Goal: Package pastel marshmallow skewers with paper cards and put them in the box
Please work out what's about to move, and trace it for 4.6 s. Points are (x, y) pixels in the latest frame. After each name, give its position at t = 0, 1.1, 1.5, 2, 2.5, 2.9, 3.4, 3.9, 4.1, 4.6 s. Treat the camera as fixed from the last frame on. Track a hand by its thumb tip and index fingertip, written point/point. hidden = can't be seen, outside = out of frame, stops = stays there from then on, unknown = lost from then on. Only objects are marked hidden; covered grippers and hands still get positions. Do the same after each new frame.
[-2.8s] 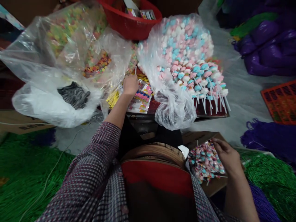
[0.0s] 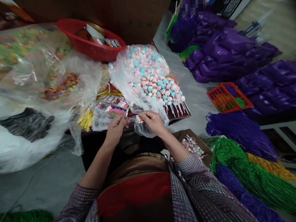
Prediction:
clear printed plastic wrapper: (133, 120) (115, 116) (111, 117) (109, 117) (119, 126) (127, 124) (114, 119) (118, 117) (121, 118) (123, 121)
pastel marshmallow skewer: hidden (163, 85) (155, 94) (150, 106) (147, 120) (143, 122) (138, 118) (132, 118) (131, 120) (126, 123)
left hand: (127, 116)/(127, 123) (115, 116)/(115, 118) (106, 117)/(108, 118) (105, 121)/(109, 122) (108, 126)/(112, 127) (120, 124)/(120, 126) (77, 123)/(118, 109) (112, 118)/(121, 110) (123, 113)/(129, 115) (114, 108)/(122, 109)
right hand: (139, 113)/(139, 118) (167, 86)/(166, 86) (164, 98)/(164, 100) (164, 112)/(164, 113) (164, 118)/(163, 118) (161, 121)/(161, 121) (155, 124)/(154, 124) (149, 128)/(148, 126) (145, 129)/(145, 128) (139, 132)/(138, 136)

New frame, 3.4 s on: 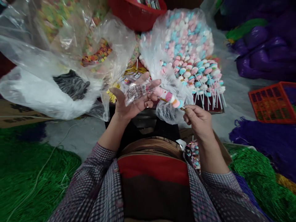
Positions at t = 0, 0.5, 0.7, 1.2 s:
clear printed plastic wrapper: (147, 90) (150, 89) (152, 92) (151, 97)
pastel marshmallow skewer: (168, 97) (162, 96) (159, 97) (153, 100)
left hand: (115, 83)/(150, 82) (147, 87)/(152, 84) (157, 85)/(160, 91) (148, 79)/(153, 84)
right hand: (184, 108)/(181, 109) (175, 111)/(173, 110) (171, 111)/(168, 111) (164, 112)/(160, 117)

